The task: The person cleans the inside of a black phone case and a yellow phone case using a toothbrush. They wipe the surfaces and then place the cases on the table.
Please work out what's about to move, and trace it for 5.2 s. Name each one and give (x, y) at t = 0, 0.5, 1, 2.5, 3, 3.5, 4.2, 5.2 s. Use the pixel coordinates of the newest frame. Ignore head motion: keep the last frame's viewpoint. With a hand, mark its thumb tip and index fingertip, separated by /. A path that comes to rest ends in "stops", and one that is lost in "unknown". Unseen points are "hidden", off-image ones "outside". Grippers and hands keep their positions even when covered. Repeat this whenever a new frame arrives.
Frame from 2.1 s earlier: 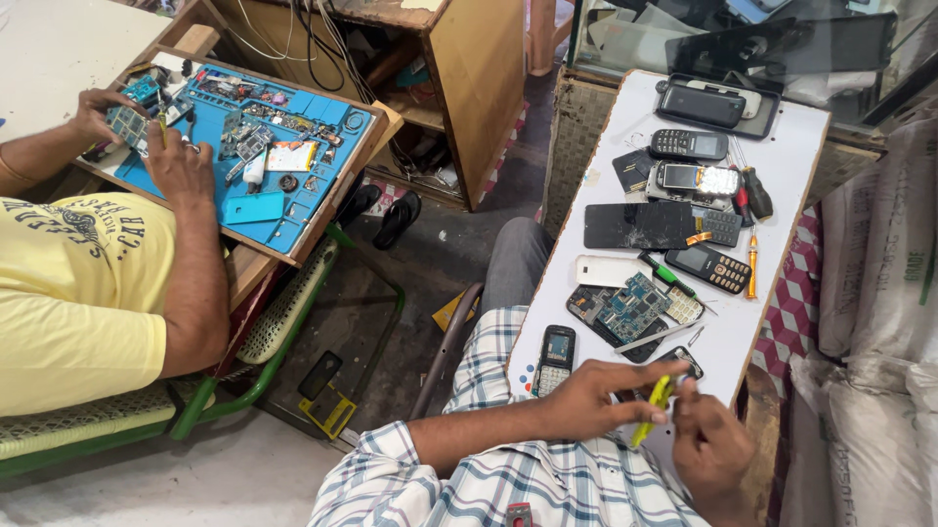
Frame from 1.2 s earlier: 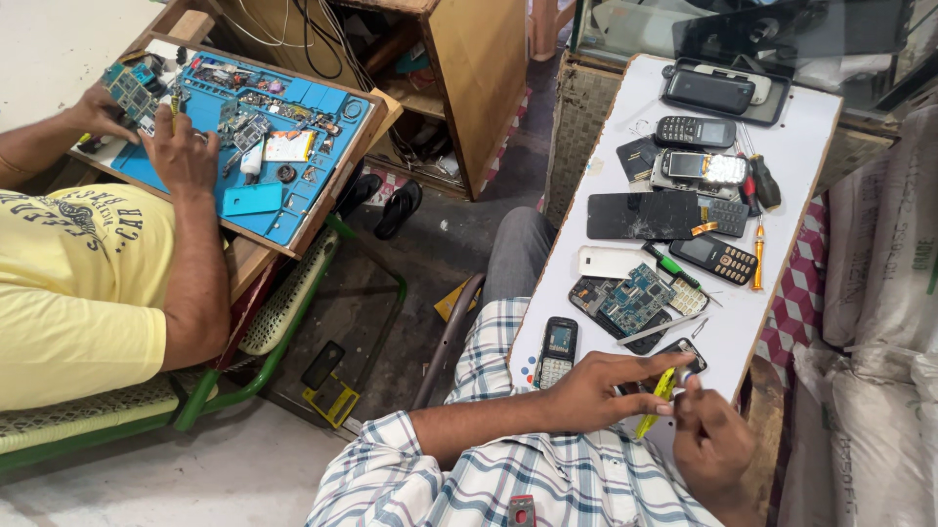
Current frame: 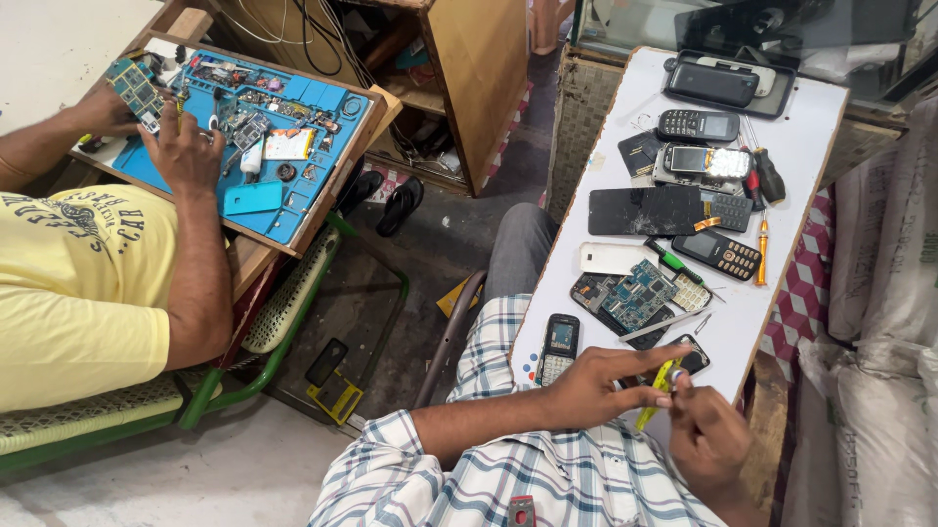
right hand: (676, 397)/(679, 371) (675, 402)/(678, 377) (676, 402)/(676, 379) (674, 400)/(675, 378) (683, 395)/(682, 372) (674, 399)/(678, 377) (674, 395)/(676, 393) (688, 391)/(693, 366)

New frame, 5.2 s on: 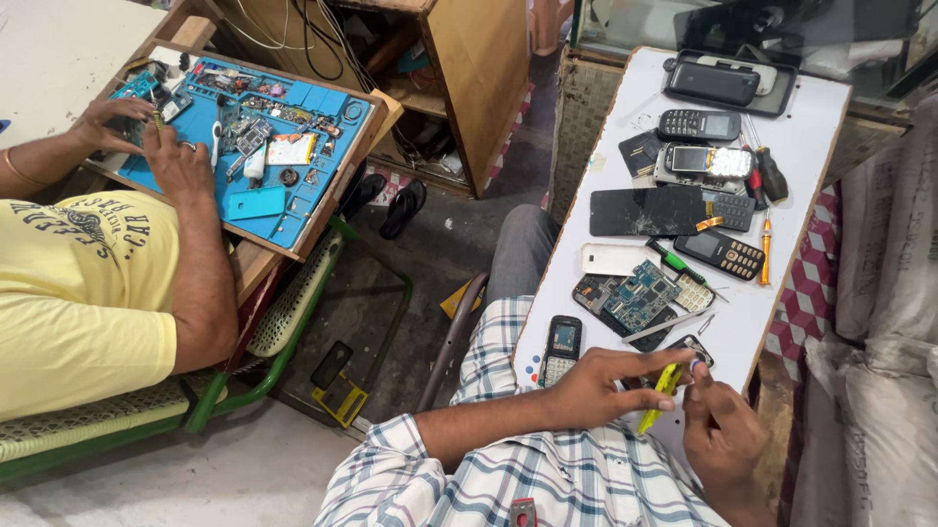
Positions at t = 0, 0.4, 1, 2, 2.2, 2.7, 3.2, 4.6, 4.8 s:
yellow phone case: (660, 397) (660, 387) (660, 396) (660, 388) (661, 395) (660, 394) (655, 378) (646, 353) (645, 350)
pink and white toothbrush: (696, 370) (679, 376) (697, 369) (680, 378) (694, 374) (699, 371) (676, 378) (661, 382) (647, 385)
left hand: (667, 403)/(689, 351) (665, 404)/(689, 351) (665, 402)/(688, 351) (666, 403)/(691, 352) (667, 403)/(687, 352) (665, 402)/(686, 349) (657, 387)/(677, 331) (633, 356)/(640, 304) (632, 356)/(642, 299)
right hand: (691, 389)/(696, 365) (676, 399)/(679, 373) (690, 384)/(691, 368) (679, 399)/(682, 378) (686, 388)/(685, 379) (689, 389)/(696, 365) (671, 395)/(672, 370) (664, 396)/(661, 374) (654, 403)/(649, 381)

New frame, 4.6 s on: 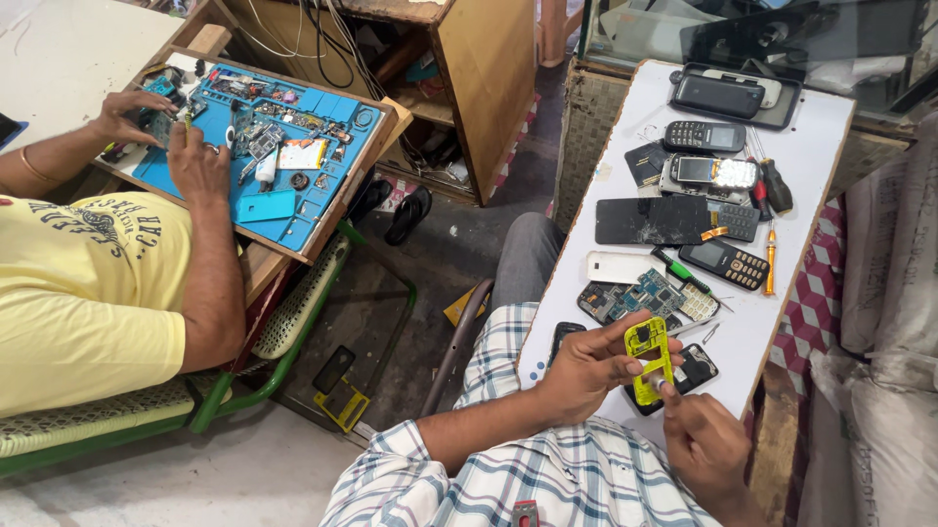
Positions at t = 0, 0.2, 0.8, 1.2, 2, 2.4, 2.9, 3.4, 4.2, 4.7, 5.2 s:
yellow phone case: (649, 360) (648, 357) (649, 358) (643, 357) (660, 385) (666, 354) (655, 293) (646, 279) (654, 279) stops
pink and white toothbrush: (664, 389) (650, 393) (652, 391) (757, 367) (691, 367) (696, 350) (710, 301) (678, 292) (705, 279) (680, 279) (769, 311)
left hand: (636, 364)/(644, 312) (635, 363)/(645, 307) (639, 365)/(649, 307) (630, 351)/(642, 300) (665, 368)/(683, 364) (664, 362)/(687, 325) (654, 304)/(666, 276) (639, 280)/(654, 266) (645, 272)/(664, 260) (647, 272)/(668, 259) (653, 274)/(673, 262)
right hand: (667, 403)/(664, 382) (656, 410)/(652, 389) (663, 404)/(661, 395) (743, 391)/(747, 374) (699, 397)/(695, 363) (714, 383)/(699, 344) (706, 325)/(701, 284) (690, 311)/(674, 276) (696, 296)/(693, 300) (690, 306)/(677, 282) (761, 304)/(769, 283)

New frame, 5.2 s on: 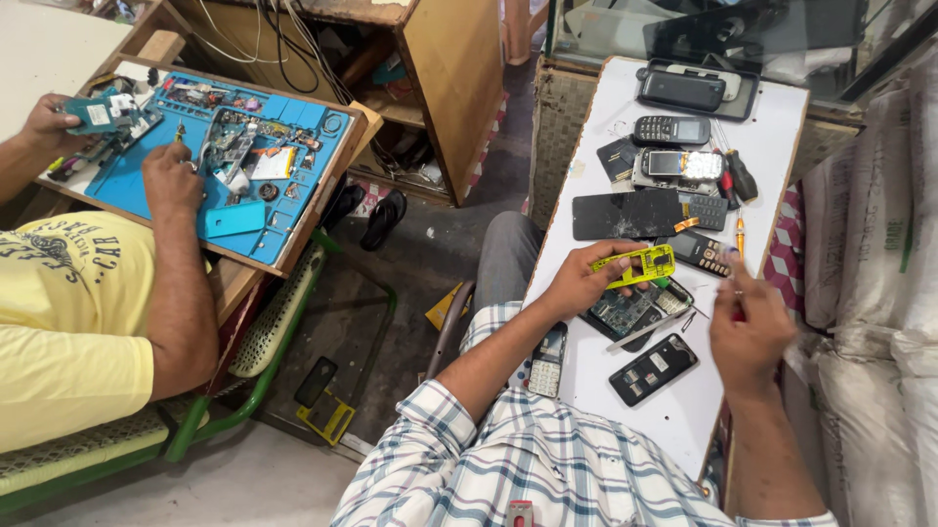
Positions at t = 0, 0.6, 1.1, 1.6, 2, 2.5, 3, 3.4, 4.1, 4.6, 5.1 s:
yellow phone case: (635, 266) (637, 276) (440, 311) (436, 403) (433, 400) (434, 395) (438, 391) (434, 395) (503, 302) (569, 317) (603, 298)
pink and white toothbrush: (736, 285) (799, 416) (745, 430) (757, 477) (766, 511) (751, 504) (762, 507) (767, 509) (801, 414) (672, 347) (672, 328)
left hand: (628, 259)/(646, 246) (625, 277)/(632, 265) (437, 326)/(439, 321) (428, 415)/(423, 421) (425, 412)/(420, 410) (425, 407)/(422, 408) (428, 407)/(424, 409) (425, 407)/(419, 414) (492, 313)/(501, 298) (560, 325)/(559, 297) (594, 309)/(590, 275)
right hand: (728, 280)/(733, 260) (849, 387)/(808, 366) (726, 440)/(749, 420) (726, 427)/(748, 418) (732, 455)/(752, 448) (730, 484)/(749, 481) (735, 473)/(752, 470) (739, 462)/(754, 459) (776, 412)/(790, 385) (673, 361)/(679, 331) (667, 351)/(672, 317)

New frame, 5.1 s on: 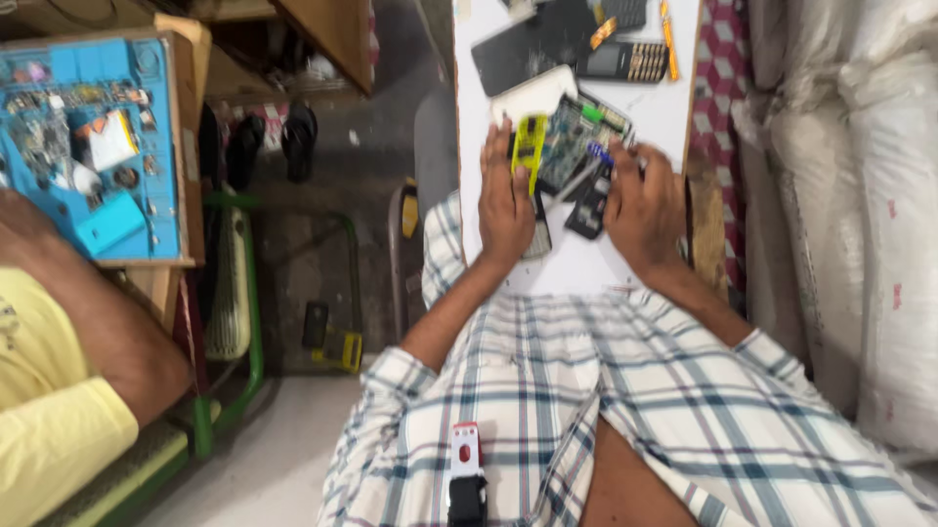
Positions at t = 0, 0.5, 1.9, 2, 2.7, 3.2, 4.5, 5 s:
yellow phone case: (528, 149) (530, 156) (580, 134) (582, 135) (570, 170) (553, 176) (571, 167) (597, 166)
pink and white toothbrush: (616, 158) (620, 163) (617, 170) (614, 175) (603, 193) (598, 196) (595, 137) (615, 133)
left hand: (520, 167)/(506, 127) (523, 170)/(508, 129) (559, 154)/(577, 107) (558, 156)/(579, 108) (542, 177)/(569, 152) (527, 186)/(554, 141) (572, 187)/(570, 114) (598, 188)/(590, 111)
right hand: (616, 185)/(613, 144) (619, 183)/(618, 148) (624, 183)/(590, 167) (621, 182)/(589, 168) (608, 205)/(572, 197) (609, 208)/(575, 195) (603, 163)/(587, 132) (611, 158)/(607, 133)

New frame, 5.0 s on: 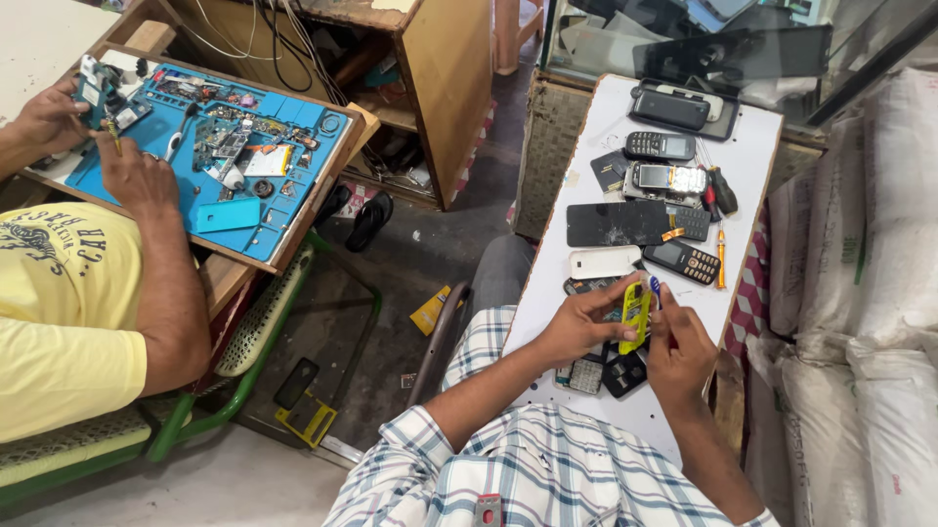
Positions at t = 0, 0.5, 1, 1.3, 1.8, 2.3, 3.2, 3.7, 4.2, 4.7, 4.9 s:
yellow phone case: (635, 318) (636, 316) (630, 309) (627, 310) (622, 308) (625, 312) (623, 320) (625, 323) (624, 321) (619, 310) (615, 309)
pink and white toothbrush: (658, 297) (649, 307) (637, 306) (639, 305) (632, 308) (642, 305) (638, 313) (643, 310) (647, 309) (640, 308) (626, 315)
left hand: (632, 335)/(640, 276) (638, 334)/(645, 277) (632, 330)/(636, 272) (630, 330)/(633, 272) (627, 326)/(628, 270) (630, 335)/(629, 269) (626, 320)/(634, 279) (626, 323)/(636, 283) (620, 321)/(628, 281) (613, 315)/(621, 275) (613, 315)/(622, 276)
right hand: (650, 314)/(652, 295) (652, 318)/(659, 292) (648, 324)/(651, 294) (647, 319)/(653, 291) (639, 322)/(646, 293) (637, 326)/(645, 297) (637, 329)/(646, 300) (640, 322)/(643, 301) (640, 327)/(640, 305) stops

